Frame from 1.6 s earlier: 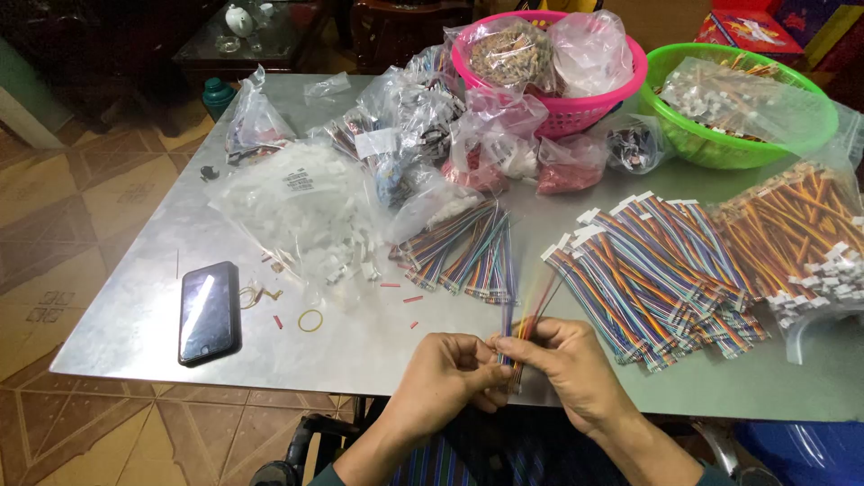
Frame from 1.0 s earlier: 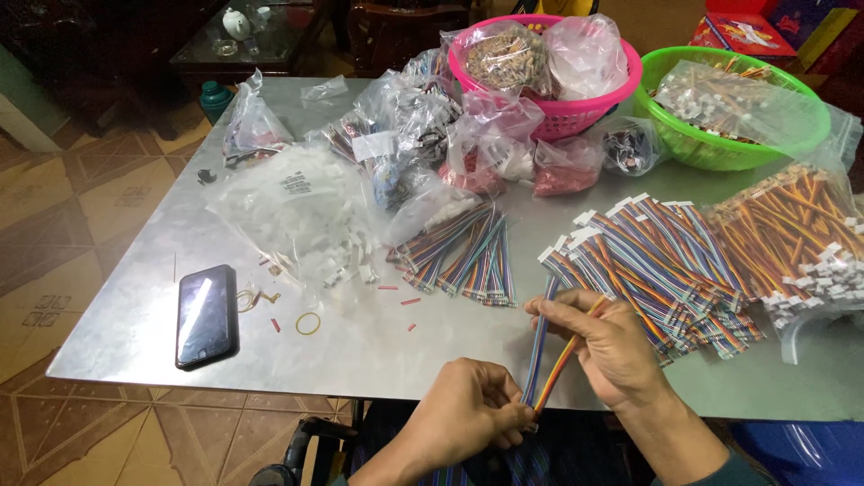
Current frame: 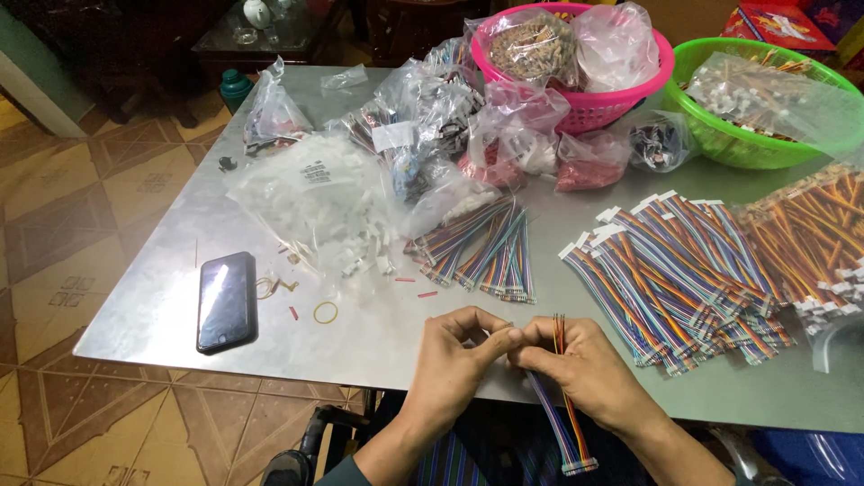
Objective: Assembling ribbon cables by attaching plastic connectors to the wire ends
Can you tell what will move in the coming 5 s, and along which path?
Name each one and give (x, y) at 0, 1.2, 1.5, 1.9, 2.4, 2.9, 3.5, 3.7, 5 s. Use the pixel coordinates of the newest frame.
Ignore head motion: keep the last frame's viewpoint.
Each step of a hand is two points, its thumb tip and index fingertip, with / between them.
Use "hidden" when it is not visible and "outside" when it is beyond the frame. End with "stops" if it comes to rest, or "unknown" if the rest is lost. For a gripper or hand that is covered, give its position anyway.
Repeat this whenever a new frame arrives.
rainbow ribbon cable: (556, 402) (557, 367) (557, 366) (565, 343) (545, 331) (548, 332) (545, 329) (540, 328) (533, 332)
white plastic connector: hidden hidden hidden (488, 301) (504, 310) (507, 313) (512, 321) stops
left hand: (522, 331)/(512, 342) (399, 304)/(419, 282) (426, 302)/(426, 304) (489, 307)/(487, 303) (500, 307)/(509, 298) (505, 309)/(509, 302) (504, 330)/(516, 309) stops
right hand: (511, 355)/(514, 368) (517, 331)/(515, 345) (518, 331)/(515, 343) (529, 323)/(525, 334) (525, 328)/(512, 327) (525, 327)/(532, 344) (526, 330)/(530, 345) (524, 326)/(547, 350) (520, 329)/(518, 342)

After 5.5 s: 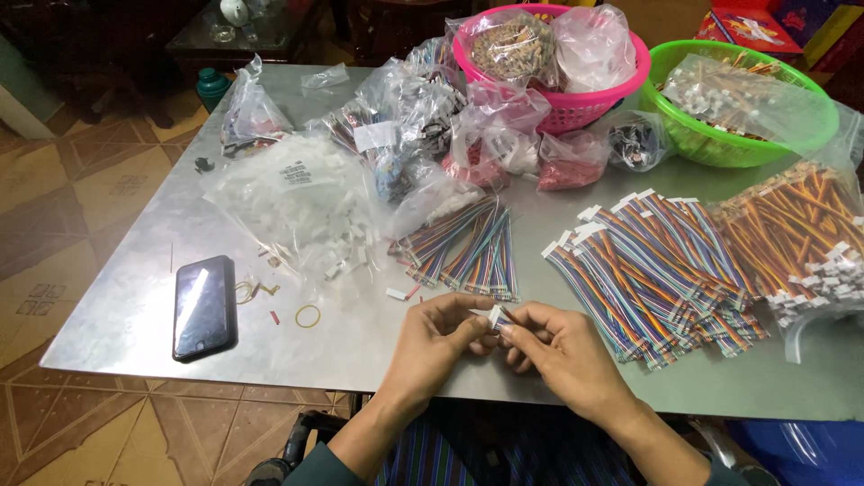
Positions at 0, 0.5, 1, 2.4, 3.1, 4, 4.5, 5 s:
rainbow ribbon cable: (516, 328) (510, 331) (556, 349) (538, 345) (536, 377) (552, 388) (549, 386) (557, 392)
white plastic connector: (495, 315) (498, 315) hidden (521, 267) hidden (490, 315) (490, 316) (498, 316)
left hand: (490, 317)/(498, 308) (497, 317)/(496, 338) (546, 367)/(544, 355) (558, 414)/(526, 425) (498, 315)/(498, 324) (486, 311)/(489, 306) (486, 311)/(488, 307) (500, 328)/(497, 310)
right hand: (501, 330)/(501, 345) (497, 332)/(489, 341) (547, 286)/(540, 289) (542, 293)/(539, 299) (502, 330)/(497, 332) (510, 326)/(512, 335) (509, 324)/(509, 333) (518, 324)/(520, 336)

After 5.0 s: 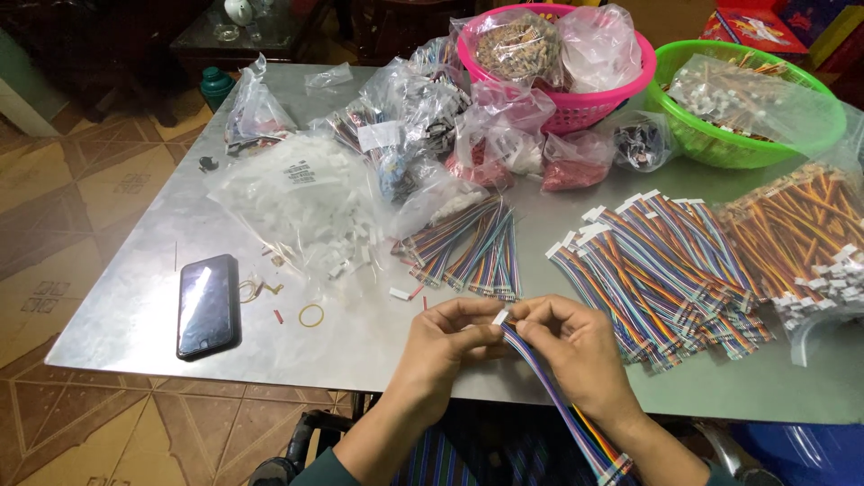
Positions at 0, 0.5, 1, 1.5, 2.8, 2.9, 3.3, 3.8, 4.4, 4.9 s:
rainbow ribbon cable: (560, 394) (556, 392) (543, 366) (530, 350) hidden hidden hidden hidden hidden hidden
rainbow ribbon cable: hidden hidden hidden hidden (504, 245) (504, 245) (537, 208) (475, 297) (498, 310) (527, 312)
left hand: (503, 330)/(500, 311) (503, 329)/(499, 309) (504, 327)/(500, 311) (502, 328)/(499, 312) (492, 326)/(490, 282) (494, 324)/(489, 281) (496, 324)/(483, 284) (494, 342)/(497, 330) (496, 354)/(482, 313) (512, 367)/(491, 310)
right hand: (521, 325)/(523, 337) (515, 329)/(511, 335) (518, 324)/(509, 321) (512, 326)/(507, 334) (498, 293)/(522, 285) (503, 285)/(526, 289) (542, 213)/(552, 229) (492, 369)/(492, 361) (499, 344)/(499, 354) (494, 348)/(488, 345)

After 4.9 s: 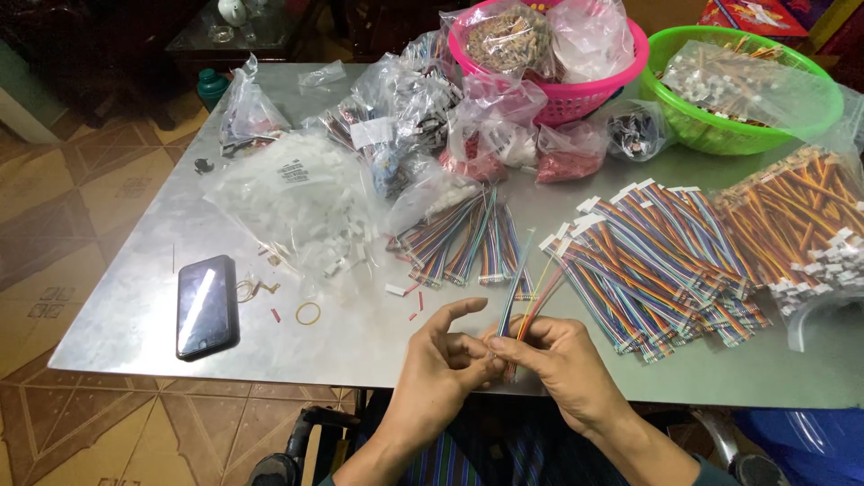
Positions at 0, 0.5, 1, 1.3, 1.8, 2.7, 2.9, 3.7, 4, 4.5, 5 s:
rainbow ribbon cable: (521, 305) (521, 320) (557, 350) (540, 390) (528, 369) (541, 355) (543, 355) (526, 331) (528, 329) (523, 325) (520, 329)
white plastic connector: (394, 289) (394, 289) (394, 289) (394, 289) (394, 289) (459, 308) (473, 312) (482, 304) (484, 307) (491, 315) (488, 319)
left hand: (506, 360)/(486, 304) (505, 368)/(490, 300) (541, 413)/(535, 339) (515, 340)/(504, 315) (488, 321)/(480, 334) (467, 317)/(472, 311) (483, 319)/(478, 312) (475, 304)/(484, 293) (477, 306)/(486, 297) (488, 322)/(491, 299) (485, 328)/(495, 306)
right hand: (489, 342)/(483, 339) (493, 343)/(499, 349) (545, 301)/(548, 300) (507, 341)/(531, 356) (491, 341)/(485, 341) (501, 323)/(502, 333) (502, 323)/(495, 324) (493, 329)/(498, 334) (499, 326)/(503, 336) (506, 329)/(508, 345) (504, 330)/(517, 348)

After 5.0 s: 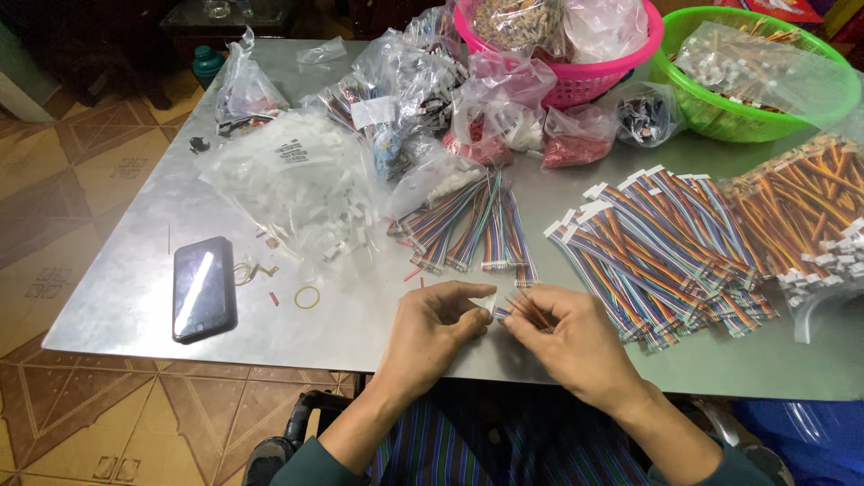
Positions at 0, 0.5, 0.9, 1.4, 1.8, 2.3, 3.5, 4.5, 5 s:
rainbow ribbon cable: (522, 317) (519, 316) (518, 316) (512, 313) (511, 317) (545, 341) (543, 373) (552, 361) (554, 361)
left hand: (486, 316)/(497, 294) (489, 313)/(496, 295) (489, 312)/(497, 295) (491, 302)/(490, 322) (491, 304)/(486, 326) (570, 411)/(548, 384) (522, 334)/(483, 342) (487, 332)/(484, 322) (496, 307)/(492, 310)
right hand: (506, 318)/(519, 337) (503, 317)/(507, 334) (503, 315)/(510, 337) (498, 320)/(496, 334) (499, 325)/(498, 339) (547, 273)/(542, 278) (509, 312)/(515, 321) (529, 291)/(525, 296) (522, 301)/(521, 307)

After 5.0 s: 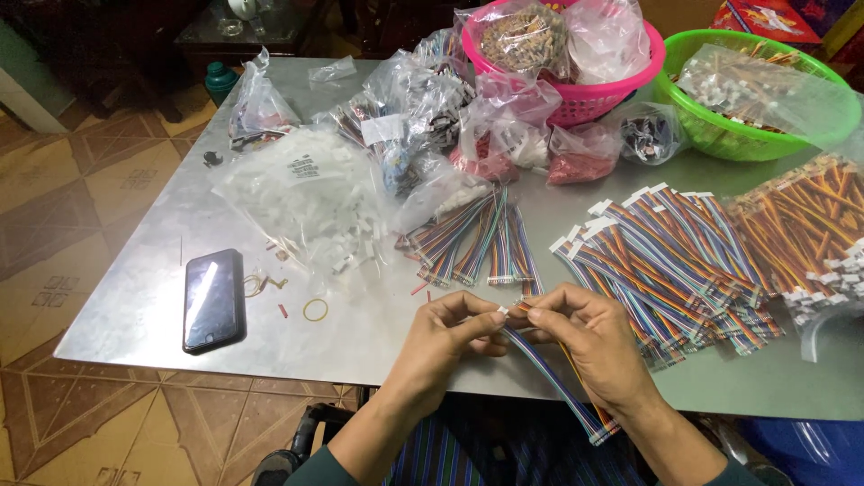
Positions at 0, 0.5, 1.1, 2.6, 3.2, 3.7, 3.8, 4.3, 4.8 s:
rainbow ribbon cable: (562, 373) (564, 388) (564, 392) (557, 378) (534, 346) (536, 348) (537, 349) (523, 339) hidden
left hand: (504, 318)/(500, 321) (495, 313)/(502, 302) (505, 322)/(507, 306) (506, 322)/(504, 314) (504, 322)/(502, 313) (505, 324)/(503, 316) (505, 325)/(505, 317) (505, 324)/(504, 317) (486, 309)/(482, 284)
right hand: (529, 312)/(529, 318) (520, 321)/(520, 333) (520, 324)/(525, 337) (520, 325)/(518, 331) (517, 327)/(513, 330) (519, 322)/(514, 337) (518, 322)/(511, 333) (513, 324)/(511, 333) (516, 265)/(536, 259)

